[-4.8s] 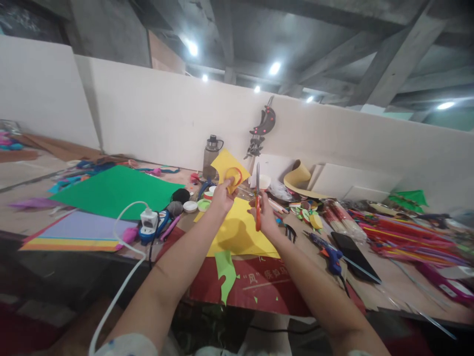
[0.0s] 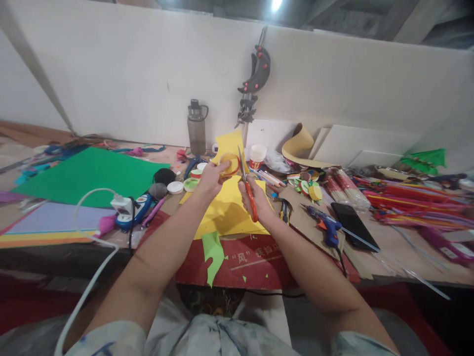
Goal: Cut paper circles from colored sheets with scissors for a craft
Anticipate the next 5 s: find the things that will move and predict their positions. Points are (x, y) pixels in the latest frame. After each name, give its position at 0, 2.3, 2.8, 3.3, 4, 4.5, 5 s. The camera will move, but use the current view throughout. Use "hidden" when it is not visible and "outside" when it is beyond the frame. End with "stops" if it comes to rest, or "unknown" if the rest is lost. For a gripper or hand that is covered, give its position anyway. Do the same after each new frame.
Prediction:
small yellow paper piece: (229, 152) (239, 154) (240, 152) (240, 152) (242, 154) stops

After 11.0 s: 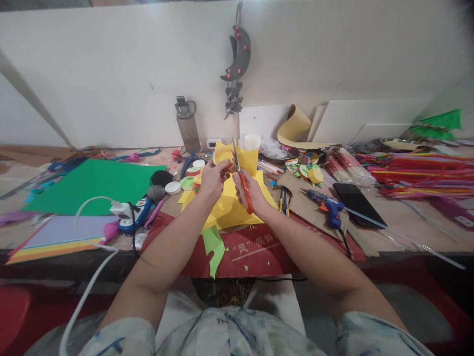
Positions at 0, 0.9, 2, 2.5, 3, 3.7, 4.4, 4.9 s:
small yellow paper piece: (239, 157) (235, 156) (231, 154) (226, 151) (224, 150) (226, 151) stops

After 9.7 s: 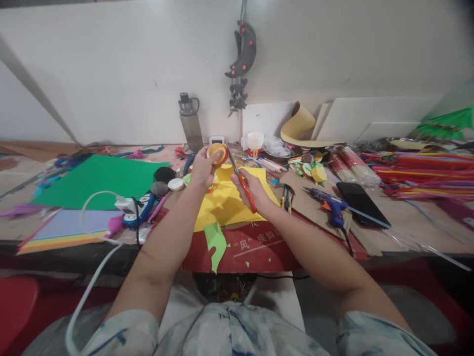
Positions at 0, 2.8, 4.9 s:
round red-rimmed paper cup section: (218, 154) (215, 154) (226, 149)

